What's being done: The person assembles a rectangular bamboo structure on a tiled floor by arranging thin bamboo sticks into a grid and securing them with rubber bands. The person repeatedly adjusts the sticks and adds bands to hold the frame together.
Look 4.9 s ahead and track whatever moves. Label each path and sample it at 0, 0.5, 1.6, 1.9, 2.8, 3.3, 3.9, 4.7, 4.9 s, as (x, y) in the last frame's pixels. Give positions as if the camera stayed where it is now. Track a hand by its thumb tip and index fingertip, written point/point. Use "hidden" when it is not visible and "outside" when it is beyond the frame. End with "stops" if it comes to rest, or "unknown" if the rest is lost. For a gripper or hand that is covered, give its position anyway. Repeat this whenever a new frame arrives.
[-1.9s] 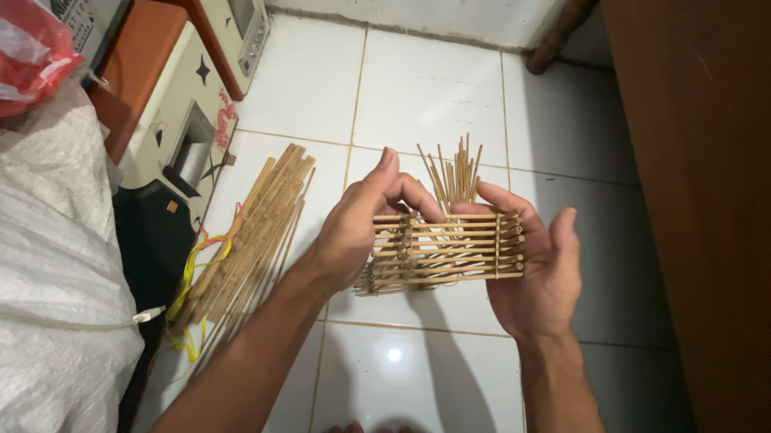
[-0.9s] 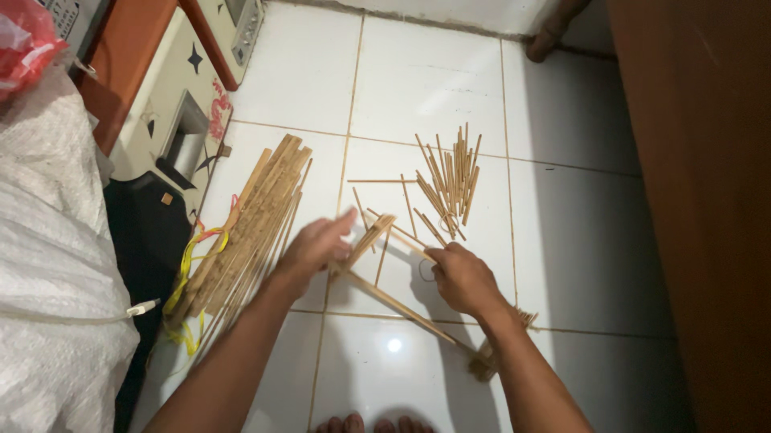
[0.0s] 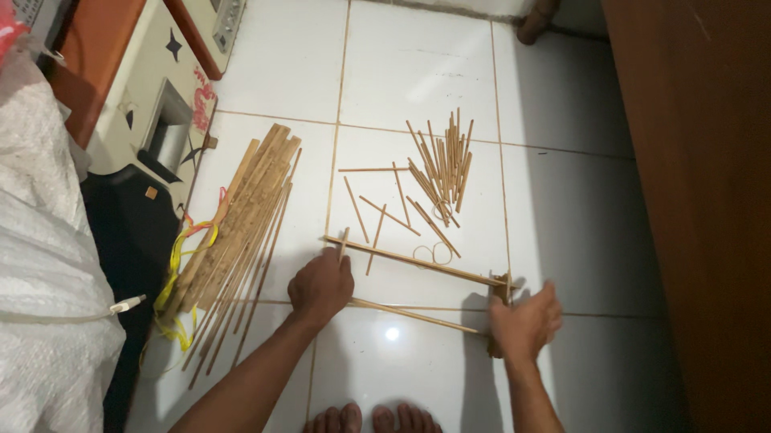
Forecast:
rectangular bamboo stick frame: (422, 290) (417, 256) (411, 272) (411, 269) (415, 267) (414, 263) (428, 206) (439, 224) (440, 233)
left hand: (346, 259)/(336, 266) (333, 237)/(326, 247) (335, 255)/(322, 223) (331, 256)/(322, 222) (334, 256)/(321, 224) (336, 253)/(324, 223) (357, 186)/(344, 163) (365, 239)/(348, 212) (363, 250)/(343, 226)
right hand: (496, 297)/(543, 280) (504, 270)/(514, 263) (480, 294)/(505, 269) (482, 294)/(504, 270) (478, 294)/(503, 270) (484, 290)/(496, 275) (489, 261)/(485, 262) (514, 264)/(506, 278) (517, 266)/(508, 281)

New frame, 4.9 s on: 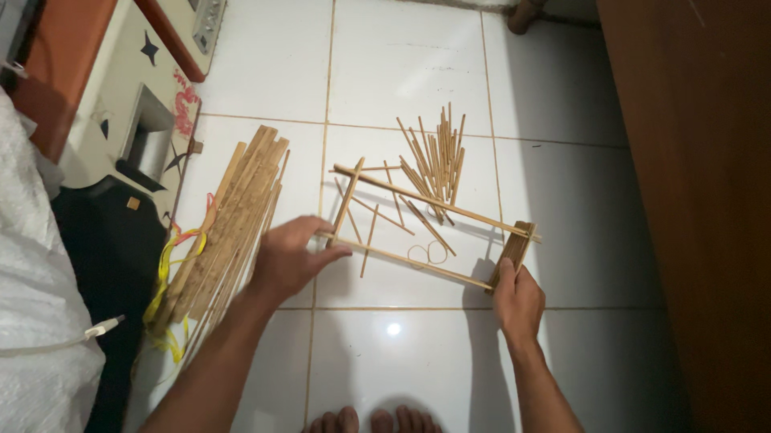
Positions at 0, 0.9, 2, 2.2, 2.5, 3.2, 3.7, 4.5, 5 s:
rectangular bamboo stick frame: (429, 230) (405, 267) (425, 261) (429, 251) (434, 275) (422, 266) (418, 266) stops
left hand: (350, 251)/(329, 227) (358, 303)/(319, 232) (352, 260)/(319, 225) (346, 251)/(330, 223) (345, 267)/(335, 230) (338, 258)/(328, 227) (337, 265)/(324, 232) stops
right hand: (508, 261)/(500, 276) (469, 293)/(493, 267) (489, 274)/(503, 261) (497, 273)/(511, 258) (493, 280)/(514, 266) (497, 263)/(508, 248) (491, 273)/(500, 252) (488, 292)/(529, 262) (490, 280)/(547, 232)

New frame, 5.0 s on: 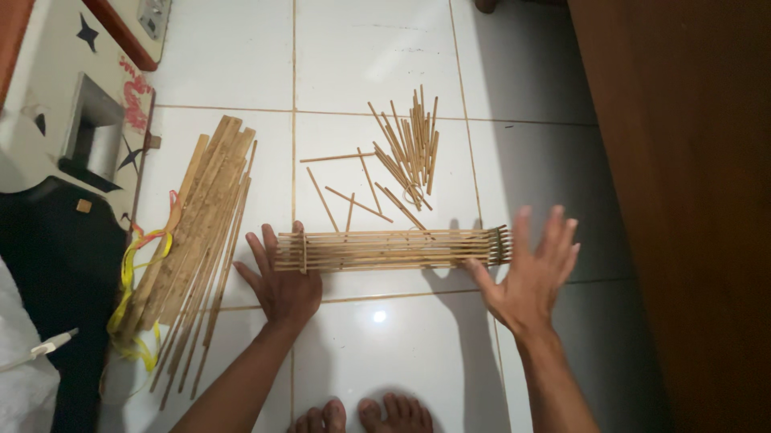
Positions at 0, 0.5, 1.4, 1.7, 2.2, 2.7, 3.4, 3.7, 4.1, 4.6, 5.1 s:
rectangular bamboo stick frame: (393, 249) (391, 250) (413, 248) (416, 250) (414, 252) (415, 250) (407, 250) stops
left hand: (311, 258)/(296, 225) (315, 256)/(296, 225) (348, 267)/(306, 230) (335, 263)/(302, 228) (326, 264)/(299, 230) stops
right hand: (467, 263)/(521, 212) (461, 263)/(516, 216) (277, 301)/(326, 220) (294, 298)/(340, 224) (375, 306)/(397, 260) (340, 295)/(347, 243) (348, 289)/(367, 238) (409, 270)/(440, 226) (417, 272)/(441, 230) stops

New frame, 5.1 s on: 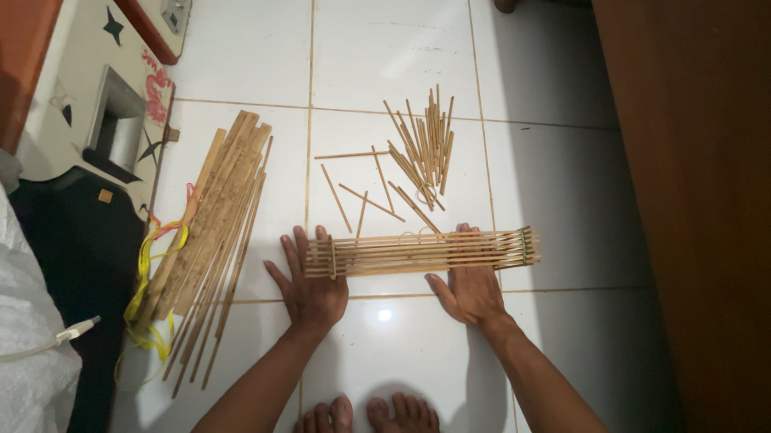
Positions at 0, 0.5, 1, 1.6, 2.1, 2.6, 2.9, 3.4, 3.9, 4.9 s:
rectangular bamboo stick frame: (422, 253) (422, 254) (421, 254) (423, 256) (413, 227) (421, 217) (417, 228) (413, 224) (420, 220) (419, 243)
left hand: (340, 263)/(320, 230) (345, 263)/(316, 230) (349, 266)/(323, 230) (352, 268)/(319, 232) (340, 253)/(315, 225) (333, 237)/(320, 223) (335, 219)/(326, 213) (317, 192)/(313, 204) (332, 214)/(326, 205) (347, 253)/(311, 212)
right hand: (431, 276)/(459, 231) (483, 287)/(506, 279) (469, 277)/(497, 252) (480, 269)/(514, 239) (527, 215)/(519, 193) (504, 210)/(508, 212) (499, 225)/(509, 223) (545, 205)/(505, 233) (491, 244)/(496, 225) (463, 264)/(491, 234)

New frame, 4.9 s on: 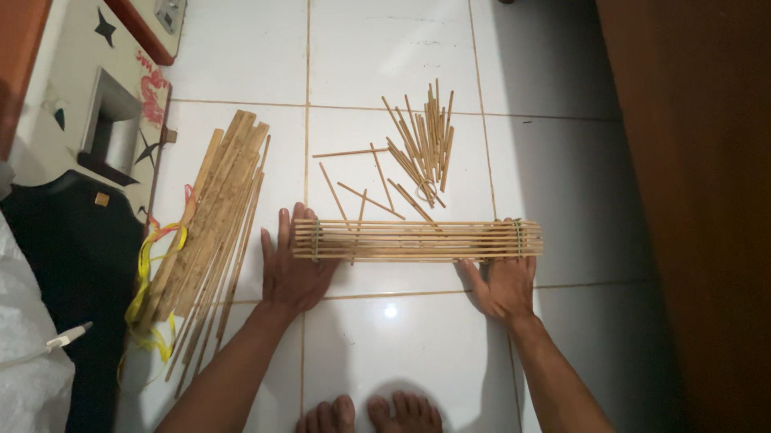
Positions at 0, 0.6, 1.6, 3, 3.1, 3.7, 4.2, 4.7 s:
rectangular bamboo stick frame: (417, 241) (419, 240) (415, 256) (414, 257) (418, 258) stops
left hand: (343, 252)/(307, 212) (337, 249)/(309, 211) (327, 263)/(303, 227) (326, 261)/(305, 225) (327, 261)/(306, 226) (329, 261)/(308, 225) (328, 263)/(309, 227) (337, 269)/(306, 229)
right hand: (462, 261)/(490, 230) (462, 261)/(493, 224) (468, 273)/(492, 240) (460, 277)/(487, 241) (461, 276)/(487, 244) (464, 276)/(489, 244) (465, 276)/(486, 245) (477, 275)/(488, 255)

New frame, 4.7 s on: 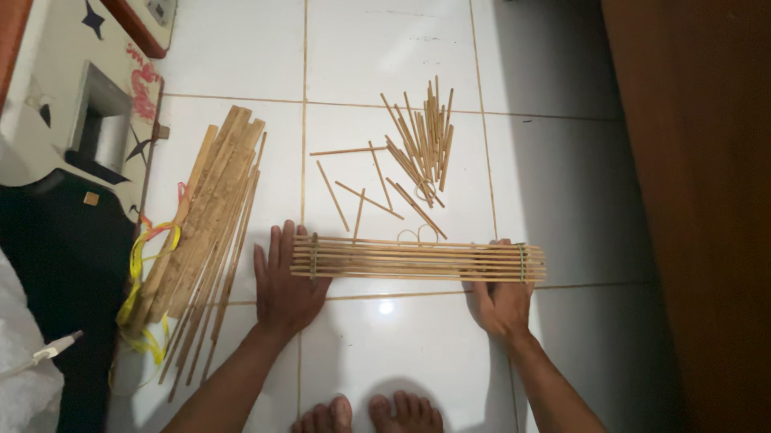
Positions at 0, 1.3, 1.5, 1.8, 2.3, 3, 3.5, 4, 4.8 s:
rectangular bamboo stick frame: (418, 260) (426, 266) (430, 269) (434, 252) (410, 212) (393, 214) (387, 228) (374, 241) (368, 233)
left hand: (333, 270)/(300, 229) (321, 253)/(297, 218) (320, 244)/(304, 215) (315, 247)/(313, 244) (324, 232)/(338, 238) (361, 254)/(369, 263) (380, 282)/(377, 303) (411, 303)/(403, 253) (384, 294)/(369, 238)
right hand: (473, 275)/(484, 255) (520, 269)/(529, 250) (527, 274)/(536, 258) (538, 247)/(538, 240) (494, 215)/(513, 187) (431, 233)/(389, 188) (353, 302)/(332, 227) (331, 325)/(307, 261) (371, 307)/(390, 261)

